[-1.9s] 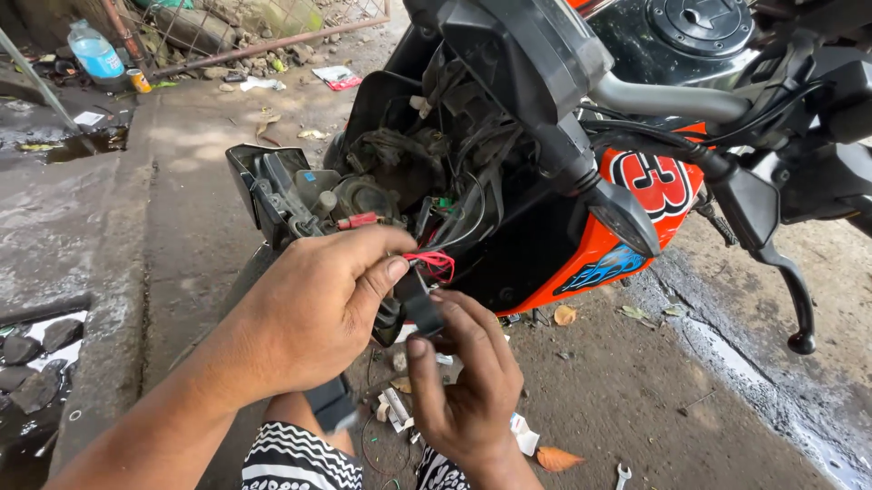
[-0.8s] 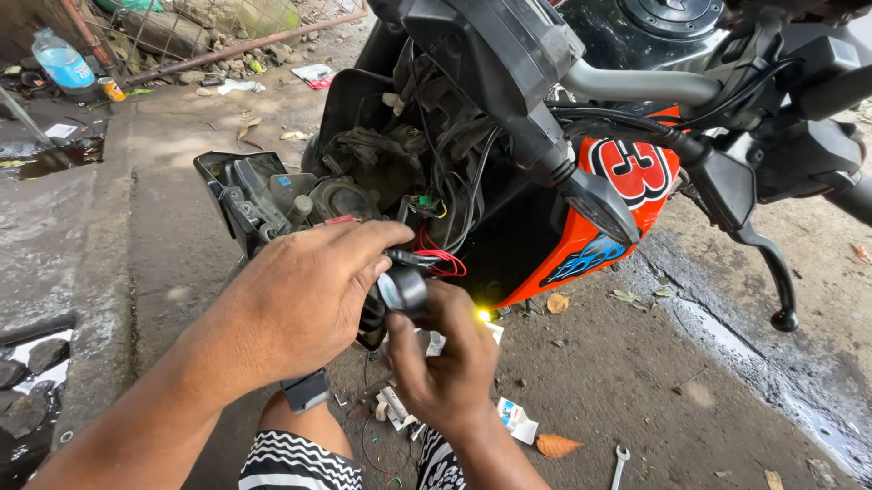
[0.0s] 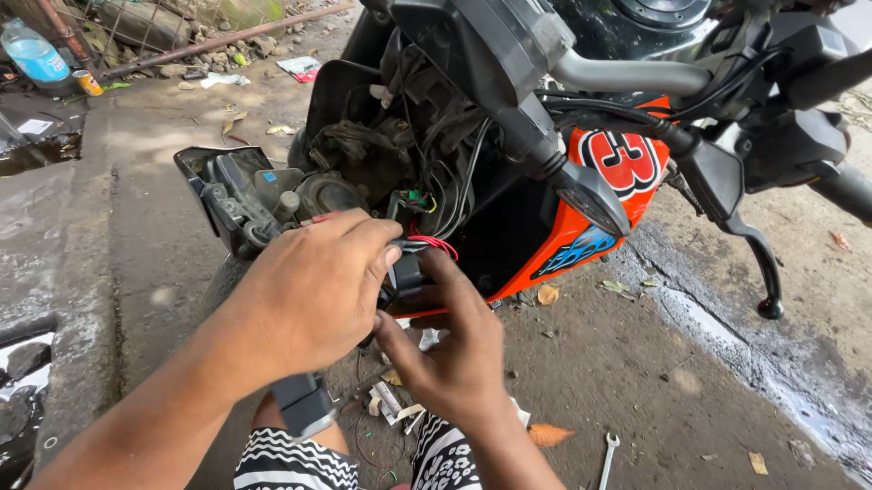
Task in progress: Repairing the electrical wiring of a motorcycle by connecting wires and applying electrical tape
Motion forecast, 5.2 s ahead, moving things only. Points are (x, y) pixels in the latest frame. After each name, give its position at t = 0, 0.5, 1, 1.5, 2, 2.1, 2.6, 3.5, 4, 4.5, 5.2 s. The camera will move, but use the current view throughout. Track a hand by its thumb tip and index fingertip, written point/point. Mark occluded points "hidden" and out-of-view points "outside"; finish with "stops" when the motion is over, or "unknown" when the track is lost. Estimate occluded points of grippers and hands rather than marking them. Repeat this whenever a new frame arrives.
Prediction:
black electrical tape roll: (405, 278) (439, 223) (392, 256) (447, 206) (397, 243) (397, 250) (418, 194) (421, 181) (400, 156) (397, 210) (392, 279)
black relay with multicolored wire harness: (304, 403) (296, 381) (313, 403) (286, 373) (295, 392) (315, 402) (286, 381) (288, 377) (297, 370) (317, 415) (310, 395)
left hand: (387, 252)/(393, 239) (382, 268)/(410, 266) (385, 228)/(367, 238) (382, 244)/(387, 252) (389, 219)/(362, 232) (386, 221)/(368, 238) (391, 242)/(431, 224) (368, 229)/(410, 219) (379, 213)/(398, 207) (391, 219)/(372, 229) (392, 222)/(374, 224)
right hand: (385, 313)/(425, 256) (444, 185)/(484, 243) (367, 286)/(406, 236) (466, 172)/(480, 233) (379, 275)/(409, 239) (377, 270)/(401, 243) (444, 136)/(471, 205) (441, 140)/(468, 205) (423, 172)/(437, 174) (424, 232)/(393, 253) (399, 245)/(387, 252)

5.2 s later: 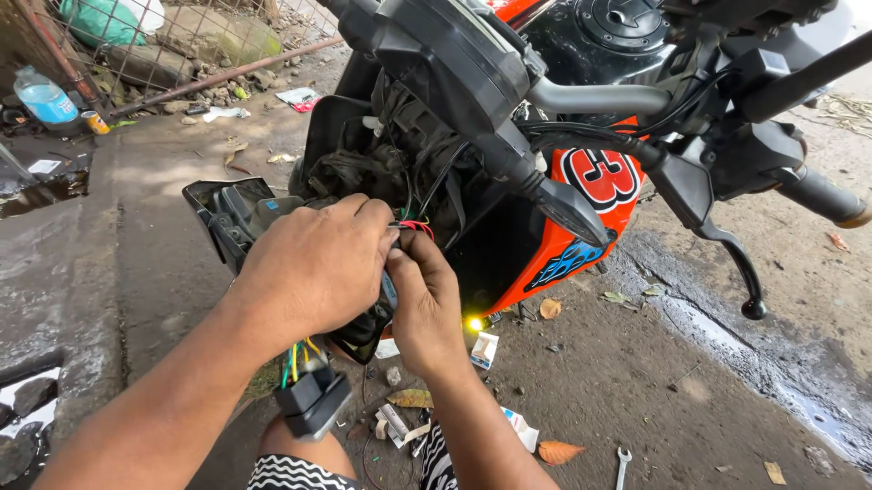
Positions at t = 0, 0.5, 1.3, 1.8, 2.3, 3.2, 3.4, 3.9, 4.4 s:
black electrical tape roll: (388, 289) (393, 279) (371, 359) (394, 362) (414, 364) (427, 385) (419, 415) (385, 460) (370, 450)
black relay with multicolored wire harness: (313, 402) (304, 396) (332, 415) (308, 417) (228, 160) (262, 171) stops
left hand: (386, 235)/(370, 238) (359, 235)/(364, 230) (410, 255)/(371, 264) (334, 438)/(298, 314) (258, 192)/(268, 128) (269, 262)/(258, 220) (382, 433)/(386, 395) outside/(382, 462) (392, 485)/(378, 469)
right hand: (394, 256)/(382, 263) (320, 346)/(377, 248) (325, 362)/(349, 347) (352, 327)/(347, 325) (408, 332)/(402, 323) (439, 360)/(431, 351) (437, 389)/(434, 383) (441, 443)/(434, 432) (410, 427)/(413, 426)

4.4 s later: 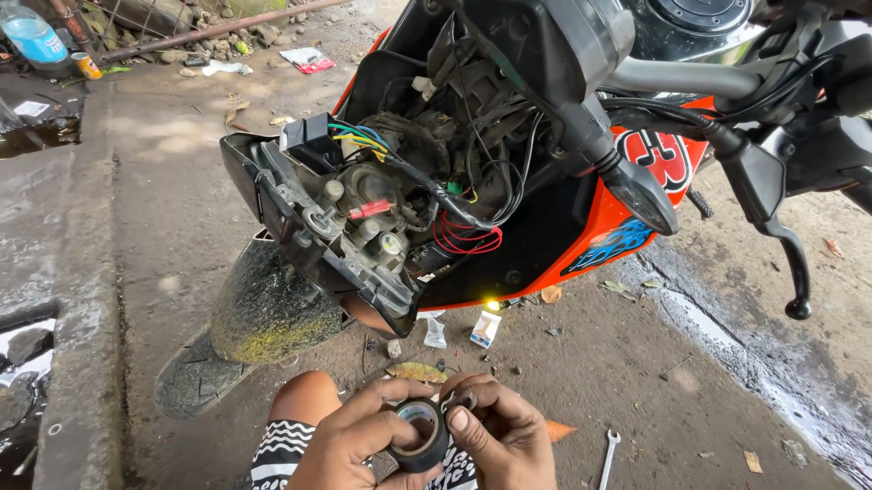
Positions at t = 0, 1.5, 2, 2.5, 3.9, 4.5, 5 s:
black electrical tape roll: (418, 434) hidden hidden hidden hidden (275, 282) (305, 135)

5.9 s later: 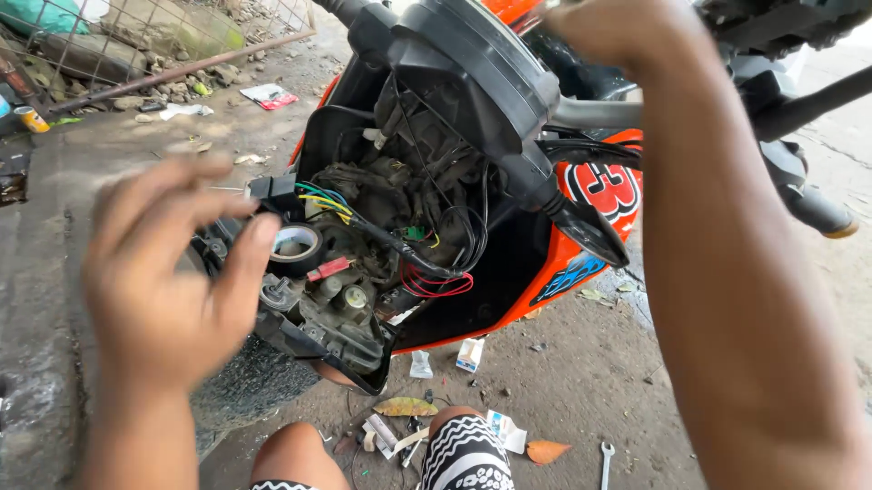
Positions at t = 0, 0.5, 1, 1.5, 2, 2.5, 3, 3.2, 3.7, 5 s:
strip of black electrical tape: hidden (516, 377) (526, 344) (473, 292) (461, 286) (457, 281) (472, 303) (480, 323) (435, 342) (466, 295)
coil of red wire: (436, 282) (436, 282) (456, 290) (447, 293) (452, 290) (448, 289) (449, 292) (456, 298) (419, 285) (422, 281)
left hand: (273, 237)/(256, 225) (461, 337)/(454, 306) (467, 308)/(462, 297) (432, 301)/(448, 294) (434, 292)/(446, 298) (442, 309)/(439, 289) (445, 305)/(444, 296) (450, 310)/(452, 308) (452, 319)/(452, 315) (453, 289)/(406, 262)
right hand: (507, 50)/(544, 73) (523, 354)/(506, 325) (515, 364)/(545, 342) (486, 293)/(480, 285) (467, 281)/(463, 274) (465, 277)/(466, 281) (491, 313)/(502, 320) (499, 341)/(513, 347) (438, 373)/(446, 367) (464, 296)/(455, 265)

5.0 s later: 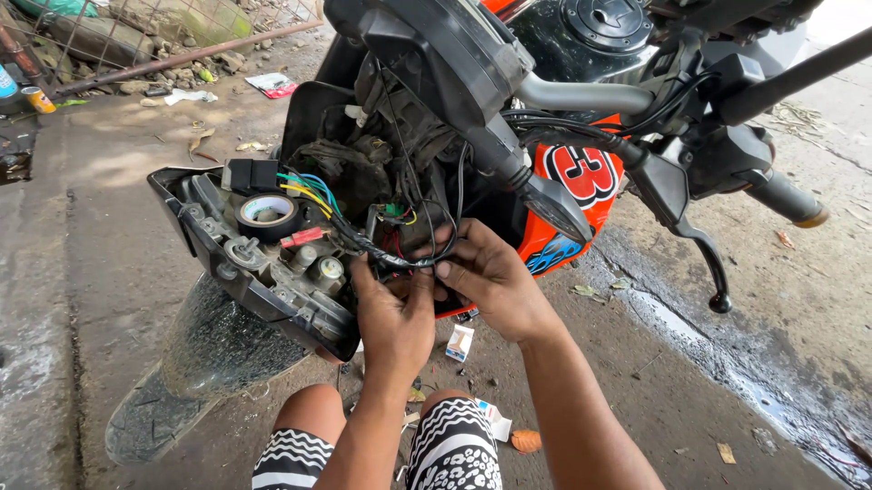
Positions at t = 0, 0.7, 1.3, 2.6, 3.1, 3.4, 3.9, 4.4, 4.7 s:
black relay with multicolored wire harness: (252, 176) (252, 176) (252, 176) (252, 176) (252, 176) (247, 179) (239, 172) (251, 140) (252, 148)
strip of black electrical tape: (436, 269) (451, 292) (442, 323) (446, 262) (451, 259) (447, 252) (428, 229) (409, 207) (398, 218)
coil of red wire: (399, 259) (386, 268) (390, 253) (422, 272) (423, 251) (394, 244) stops
left hand: (426, 265)/(382, 238) (434, 272)/(447, 271) (431, 305)/(420, 285) (430, 256)/(418, 251) (423, 271)/(408, 267) (416, 279)/(400, 234) (377, 247)/(418, 246) (359, 209)/(387, 217) (383, 220)/(394, 194)
right hand: (434, 271)/(427, 240) (457, 310)/(460, 305) (452, 363)/(460, 365) (452, 244)/(433, 249) (456, 266)/(439, 221) (452, 257)/(428, 226) (412, 243)/(436, 252) (409, 219)/(411, 227) (403, 233)/(413, 222)

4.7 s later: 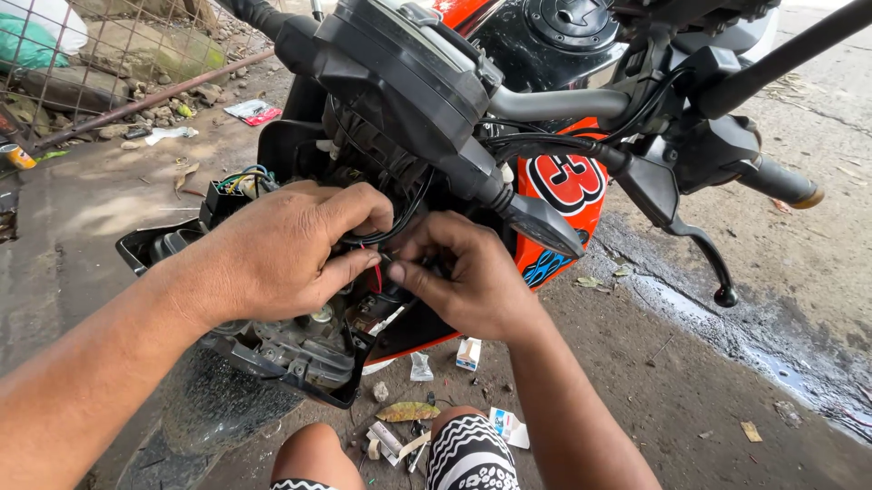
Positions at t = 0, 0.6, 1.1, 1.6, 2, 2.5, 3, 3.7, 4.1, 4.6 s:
black relay with multicolored wire harness: (226, 201) (222, 207) (210, 218) (232, 204) (242, 194) (262, 212) (252, 213) (246, 205) (232, 206) (237, 214)
strip of black electrical tape: (387, 257) (394, 268) (375, 327) (369, 262) (386, 263) (414, 243) (437, 273) (368, 288) (377, 265) hidden
coil of red wire: (377, 276) (377, 276) (356, 271) (376, 274) (377, 263) (387, 279) (387, 279) (387, 279) (383, 258) hidden
left hand: (372, 260)/(380, 232) (366, 266)/(345, 263) (363, 291)/(328, 290) (358, 271)/(340, 264) (348, 248)/(349, 243) (372, 274)/(404, 259) (359, 263)/(377, 250) (372, 271)/(366, 255) (360, 244)/(356, 247) (366, 233)/(362, 253)
right hand: (394, 272)/(404, 259) (405, 285)/(410, 271) (386, 346)/(402, 378) (367, 296)/(384, 252) (389, 268)/(381, 261) (413, 257)/(428, 254) (419, 292)/(432, 292) (386, 322)/(394, 294) (382, 264)/(383, 251) (387, 246)/(384, 270)

